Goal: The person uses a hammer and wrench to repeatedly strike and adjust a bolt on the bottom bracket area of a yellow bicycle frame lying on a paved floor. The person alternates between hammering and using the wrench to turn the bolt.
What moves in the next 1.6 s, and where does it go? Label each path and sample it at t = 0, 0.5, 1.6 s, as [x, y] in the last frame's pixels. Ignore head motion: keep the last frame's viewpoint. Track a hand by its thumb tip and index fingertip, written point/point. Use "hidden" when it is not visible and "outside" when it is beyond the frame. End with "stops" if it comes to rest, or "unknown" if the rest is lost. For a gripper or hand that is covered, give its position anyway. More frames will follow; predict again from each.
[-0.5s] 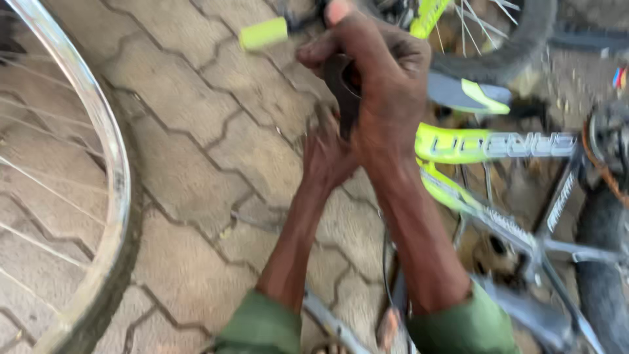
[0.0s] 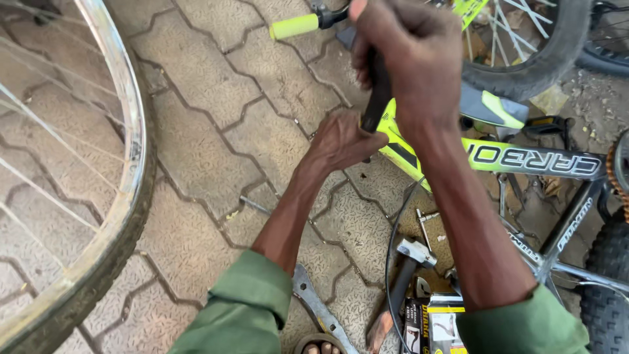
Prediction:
long dark metal wrench: [377, 90] [364, 84] [309, 71]
neon yellow bicycle: [472, 154] [472, 154] [438, 86]
left hand: [384, 139]/[364, 139] [378, 129]/[356, 129] [345, 70]/[350, 75]
right hand: [360, 9]/[354, 46] [339, 5]/[340, 33] outside

